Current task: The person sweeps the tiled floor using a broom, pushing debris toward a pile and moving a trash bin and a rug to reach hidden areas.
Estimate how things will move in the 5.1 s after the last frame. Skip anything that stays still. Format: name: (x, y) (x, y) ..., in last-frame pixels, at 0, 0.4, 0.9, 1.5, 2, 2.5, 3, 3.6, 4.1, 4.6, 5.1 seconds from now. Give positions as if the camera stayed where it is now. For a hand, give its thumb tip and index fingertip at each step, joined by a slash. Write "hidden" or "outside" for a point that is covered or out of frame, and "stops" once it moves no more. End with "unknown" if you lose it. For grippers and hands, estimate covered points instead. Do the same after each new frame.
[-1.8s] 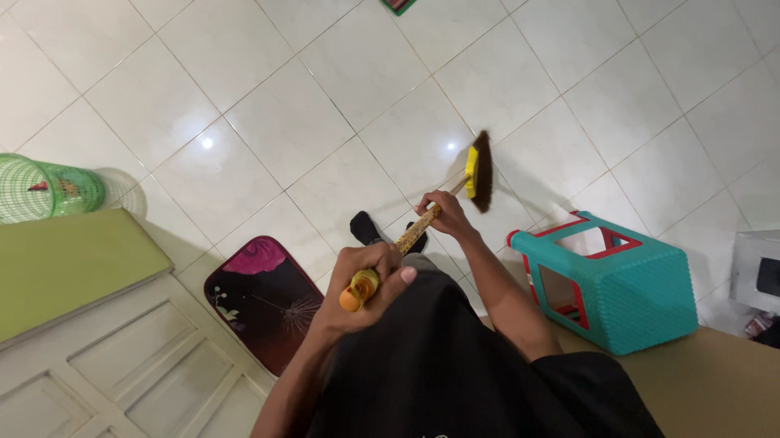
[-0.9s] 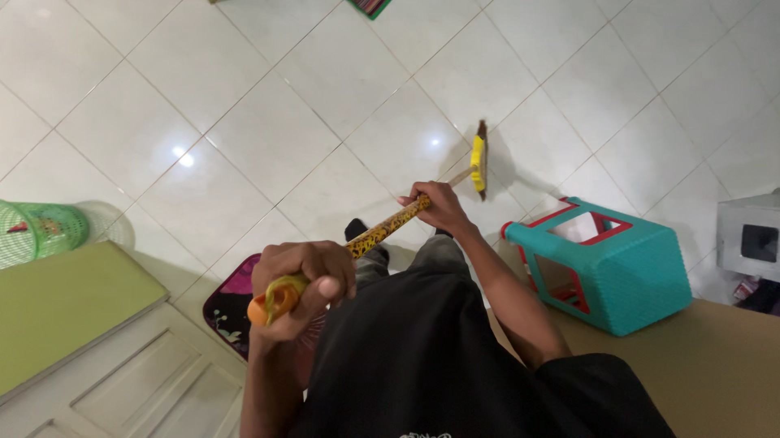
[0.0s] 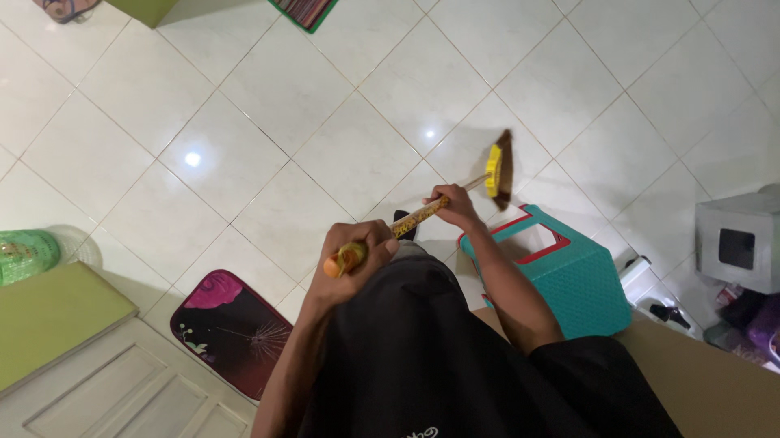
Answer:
broom with yellow patterned handle: (417, 218) (376, 227) (355, 224) (506, 189) (490, 181) (431, 190) (458, 176) (463, 171) (390, 164) (373, 170) (411, 156)
left hand: (394, 243)/(364, 262) (343, 274)/(306, 294) (269, 281)/(254, 299) (501, 203)/(480, 219) (517, 198)/(484, 219) (432, 217)/(403, 243) (429, 204)/(410, 223) (463, 168)/(433, 193) (360, 181)/(326, 202) (287, 153)/(270, 176) (383, 116)/(352, 148)
right hand: (422, 201)/(437, 204) (378, 206)/(393, 208) (372, 202)/(389, 205) (501, 182)/(515, 183) (471, 171)/(482, 171) (420, 181)/(432, 178) (448, 167)/(461, 171) (445, 169)/(455, 172) (389, 151)/(399, 157) (393, 163)/(405, 170) (407, 161)/(414, 164)

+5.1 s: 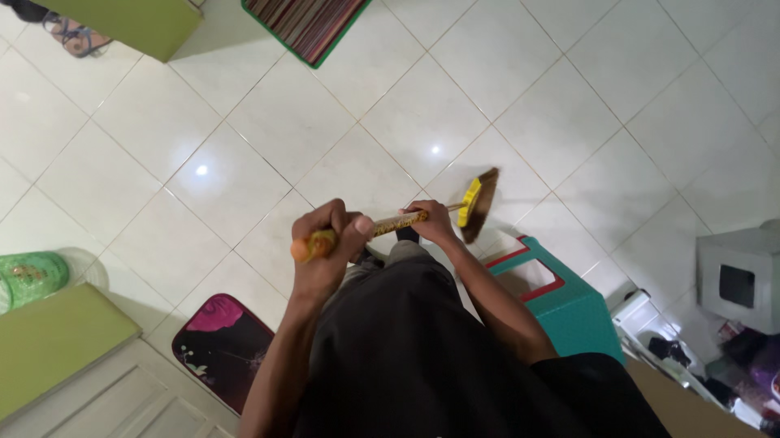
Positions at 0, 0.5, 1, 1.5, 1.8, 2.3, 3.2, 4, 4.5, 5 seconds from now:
broom with yellow patterned handle: (400, 221) (380, 218) (334, 257) (299, 271) (276, 268) (288, 272) (441, 207) (356, 227) (447, 194) (468, 181)
left hand: (364, 216)/(334, 245) (364, 245)/(330, 273) (208, 356)/(205, 347) (224, 337)/(188, 347) (203, 352)/(170, 362) (119, 426)/(141, 402) (426, 235)/(399, 254) (310, 293)/(281, 311) (412, 225)/(393, 246) (485, 201)/(453, 227)
right hand: (400, 211)/(408, 213) (374, 201)/(384, 205) (361, 234)/(379, 238) (323, 241)/(340, 245) (302, 232)/(318, 236) (317, 232)/(339, 240) (444, 191)/(458, 195) (369, 203)/(387, 206) (445, 183)/(463, 186) (451, 169)/(465, 173)

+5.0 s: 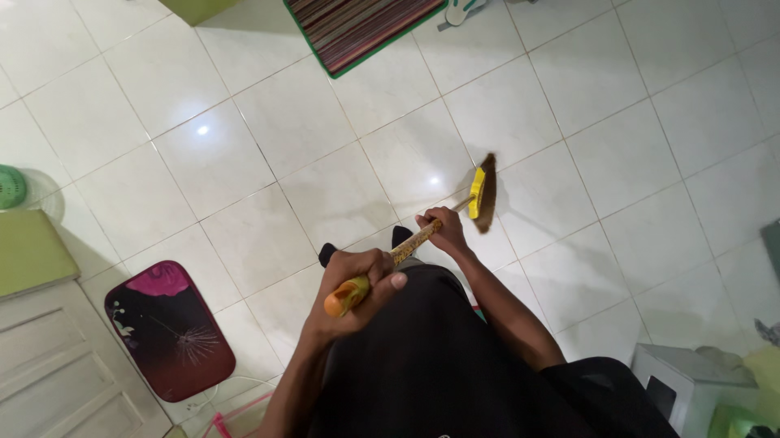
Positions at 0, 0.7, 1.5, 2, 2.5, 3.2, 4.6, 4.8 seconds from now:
broom with yellow patterned handle: (416, 240) (410, 237) (404, 270) (507, 302) (541, 304) (527, 276) (584, 258) (601, 259)
left hand: (401, 276)/(365, 291) (402, 277)/(363, 293) (321, 346)/(309, 340) (496, 320)/(463, 318) (594, 347)/(558, 350) (576, 330)/(539, 329) (698, 308)/(664, 323) (726, 324)/(673, 334)
right hand: (415, 218)/(427, 225) (407, 213)/(417, 214) (410, 234)/(427, 250) (493, 280)/(510, 295) (503, 274)/(519, 286) (492, 248)/(511, 262) (528, 232)/(543, 240) (542, 237)/(559, 243)

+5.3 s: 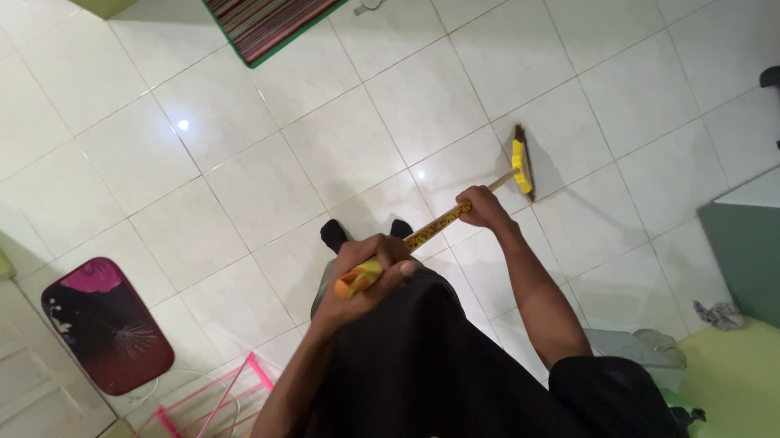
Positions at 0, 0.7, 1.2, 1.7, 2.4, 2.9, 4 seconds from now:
broom with yellow patterned handle: (439, 224) (385, 236) (330, 239) (414, 229) (416, 218) (426, 222) (424, 225)
left hand: (414, 267)/(385, 278) (353, 281)/(323, 296) (251, 296)/(222, 315) (369, 257)/(343, 266) (424, 254)/(389, 271) (376, 283)/(349, 280) (436, 253)/(393, 270)
right hand: (460, 213)/(461, 205) (406, 221)/(407, 217) (365, 217)/(376, 215) (442, 225)/(444, 225) (415, 198)/(427, 205) (424, 200)/(444, 216) (419, 198)/(431, 211)

